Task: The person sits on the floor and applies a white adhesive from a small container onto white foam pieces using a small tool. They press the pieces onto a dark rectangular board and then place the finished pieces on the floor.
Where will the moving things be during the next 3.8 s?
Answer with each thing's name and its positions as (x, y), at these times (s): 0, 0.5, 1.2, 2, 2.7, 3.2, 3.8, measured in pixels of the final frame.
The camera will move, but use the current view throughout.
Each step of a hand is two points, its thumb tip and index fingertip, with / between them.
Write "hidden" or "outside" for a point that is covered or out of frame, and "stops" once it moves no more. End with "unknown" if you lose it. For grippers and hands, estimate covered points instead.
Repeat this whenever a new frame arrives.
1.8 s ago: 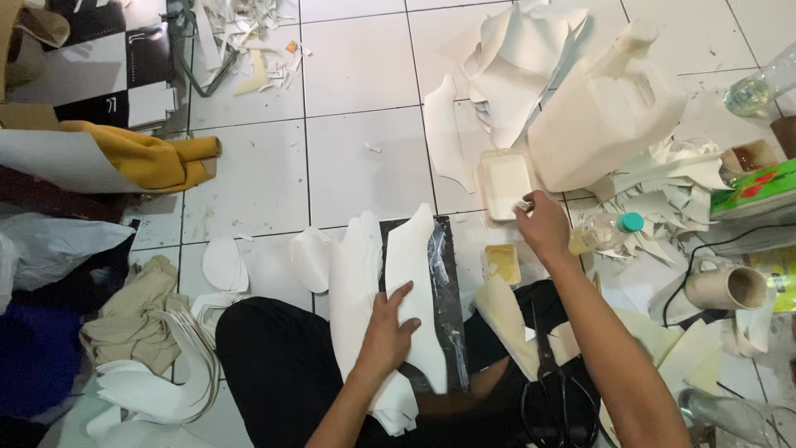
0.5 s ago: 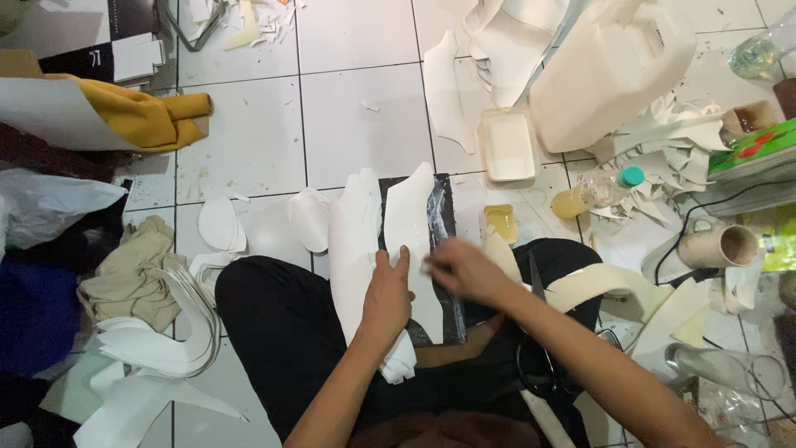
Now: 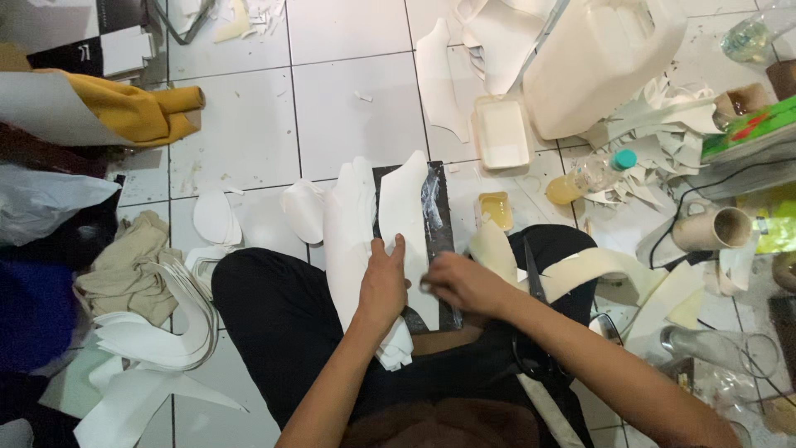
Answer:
small white glue applicator: (425, 286) (438, 306) (510, 144) (509, 158) (430, 255) (431, 284) (433, 299)
curved white foam piece: (405, 234) (405, 235) (407, 235) (398, 219) stops
left hand: (403, 282)/(398, 240) (403, 284)/(397, 239) (405, 283)/(407, 258) (404, 266)/(395, 231) stops
right hand: (430, 293)/(430, 291) (445, 309)/(443, 309) (506, 145)/(512, 143) (507, 161)/(511, 156) (428, 262)/(426, 252) (434, 299)/(432, 295) (439, 310)/(436, 306)

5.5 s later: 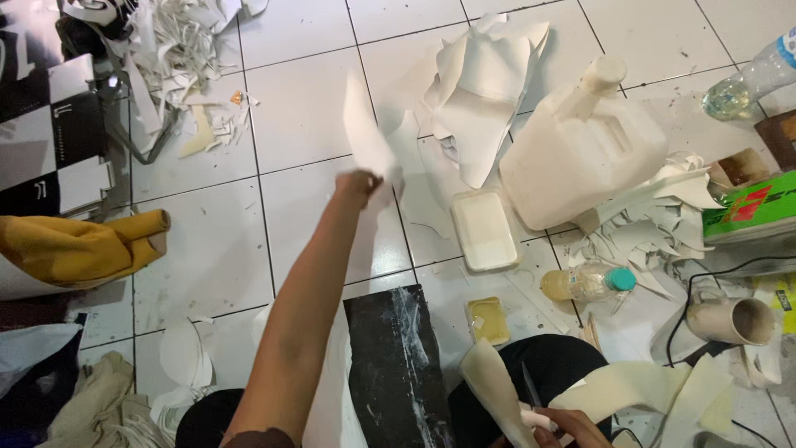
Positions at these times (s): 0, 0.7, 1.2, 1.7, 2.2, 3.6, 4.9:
small white glue applicator: (535, 419) (553, 433) (559, 429) (550, 325) (490, 248) (502, 267) (400, 326)
curved white foam piece: (366, 131) (390, 161) (394, 182) stops
curved white foam piece: outside outside outside outside outside outside (393, 438)
left hand: (361, 190)/(374, 189) (390, 187)/(386, 183) (396, 223)/(386, 214) (392, 222)/(382, 219) (299, 433)/(285, 417) outside (369, 401)/(381, 359)
right hand: (540, 429)/(536, 411) (555, 443)/(553, 419) (561, 439)/(562, 417) (538, 346)/(545, 325) (488, 249)/(492, 248) (500, 275)/(505, 264) (400, 333)/(396, 319)

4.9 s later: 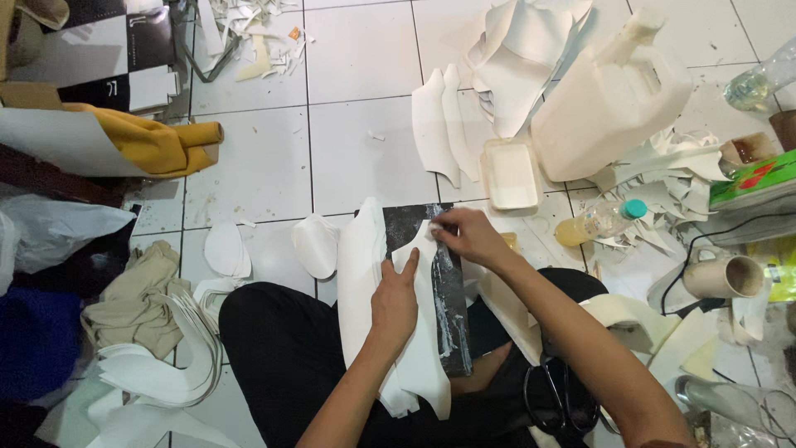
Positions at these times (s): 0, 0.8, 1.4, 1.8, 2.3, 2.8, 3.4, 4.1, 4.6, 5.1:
small white glue applicator: (434, 228) (432, 246) (430, 255) (431, 240) (522, 169) (518, 188) (514, 186) (517, 199) (432, 217) (422, 248)
curved white foam piece: (418, 317) (418, 315) (418, 315) (421, 317) (419, 312) (419, 315) (419, 315) (418, 290) stops
left hand: (401, 285)/(414, 254) (402, 284)/(413, 253) (402, 283)/(414, 251) (401, 284)/(413, 252) (406, 280)/(414, 254) (403, 284)/(415, 250) (400, 286)/(414, 250) (408, 266)/(414, 236) (407, 258)/(402, 255) (408, 301)/(406, 257)
right hand: (434, 233)/(431, 222) (433, 249)/(428, 243) (434, 260)/(435, 255) (437, 247)/(437, 245) (518, 173)/(525, 164) (518, 192)/(524, 189) (514, 190)/(517, 190) (510, 201)/(514, 194) (427, 225)/(432, 217) (422, 257)/(420, 248)

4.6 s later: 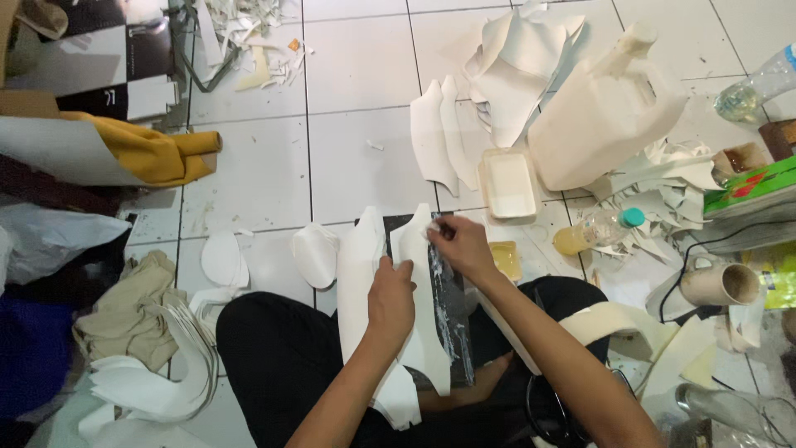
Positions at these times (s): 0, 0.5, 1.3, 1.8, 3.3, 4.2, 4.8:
small white glue applicator: (433, 227) (423, 258) (431, 325) (506, 231) (426, 306) (432, 355) (437, 337)
curved white foam piece: (419, 296) (419, 297) (420, 294) (415, 283) stops
left hand: (408, 268)/(404, 265) (410, 312)/(407, 267) (409, 310)/(408, 267) (405, 285)/(410, 267) (411, 326)/(405, 282) (416, 343)/(406, 283) (415, 342)/(406, 282)
right hand: (428, 235)/(433, 226) (424, 267)/(421, 258) (433, 337)/(436, 335) (494, 241)/(497, 229) (424, 308)/(420, 303) (435, 362)/(435, 361) (440, 346)/(437, 338)

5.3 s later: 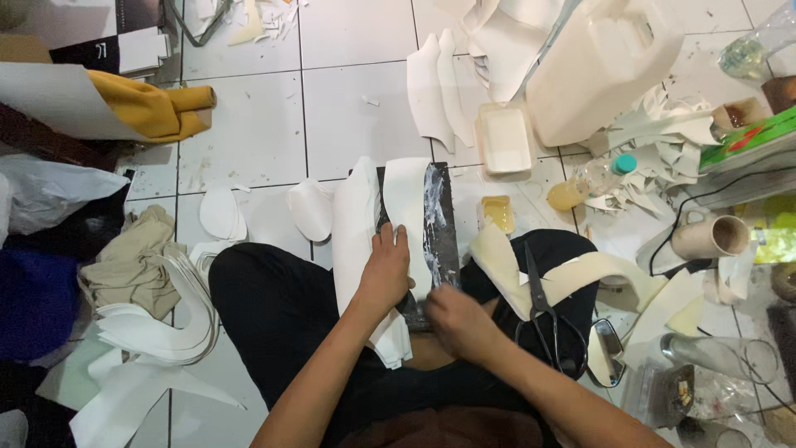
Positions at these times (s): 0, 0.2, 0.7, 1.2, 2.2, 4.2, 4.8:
small white glue applicator: (427, 302) (433, 280) (430, 250) (424, 306) (422, 263) hidden hidden
curved white foam piece: (408, 224) (407, 224) (407, 221) (405, 227) (407, 222) (409, 85) (408, 90)
left hand: (410, 287)/(399, 228) (409, 287)/(399, 229) (408, 287)/(399, 229) (410, 286)/(400, 229) (408, 286)/(399, 227) (407, 107)/(390, 101) (415, 126)/(390, 99)
right hand: (430, 312)/(427, 309) (433, 296)/(431, 291) (428, 257)/(428, 252) (432, 308)/(426, 302) (425, 270)/(424, 269) unknown

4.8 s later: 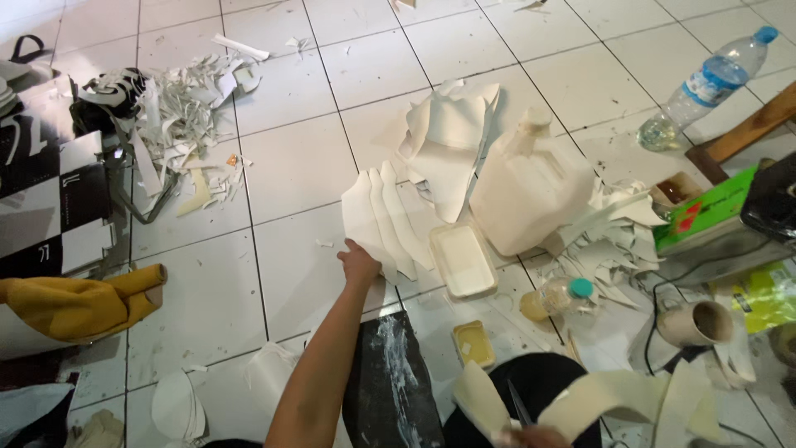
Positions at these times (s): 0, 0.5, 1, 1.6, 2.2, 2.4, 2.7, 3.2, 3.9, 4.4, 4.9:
small white glue applicator: hidden (473, 264) (475, 269) (474, 285) (477, 285) (475, 285) (476, 284) (390, 349) (387, 337) (382, 346) (385, 347)
curved white foam piece: (334, 425) (334, 425) (333, 418) (334, 437) (359, 444) (387, 443) (395, 438) stops
left hand: (376, 262)/(346, 239) (319, 375)/(309, 354) (344, 440)/(293, 426) (321, 444)/outside outside/(319, 430) outside/(328, 406) (379, 446)/(370, 395) (381, 431)/(370, 391) (382, 434)/(369, 390) (381, 439)/(373, 385) (383, 436)/(373, 382)
right hand: (504, 432)/(511, 437) (472, 268)/(476, 265) (474, 275)/(477, 274) (476, 288)/(480, 285) (476, 288)/(481, 286) (476, 290)/(479, 281) (471, 291)/(476, 283) (391, 356)/(388, 341) (393, 349)/(387, 341) (384, 354)/(380, 345) (388, 358)/(384, 348)

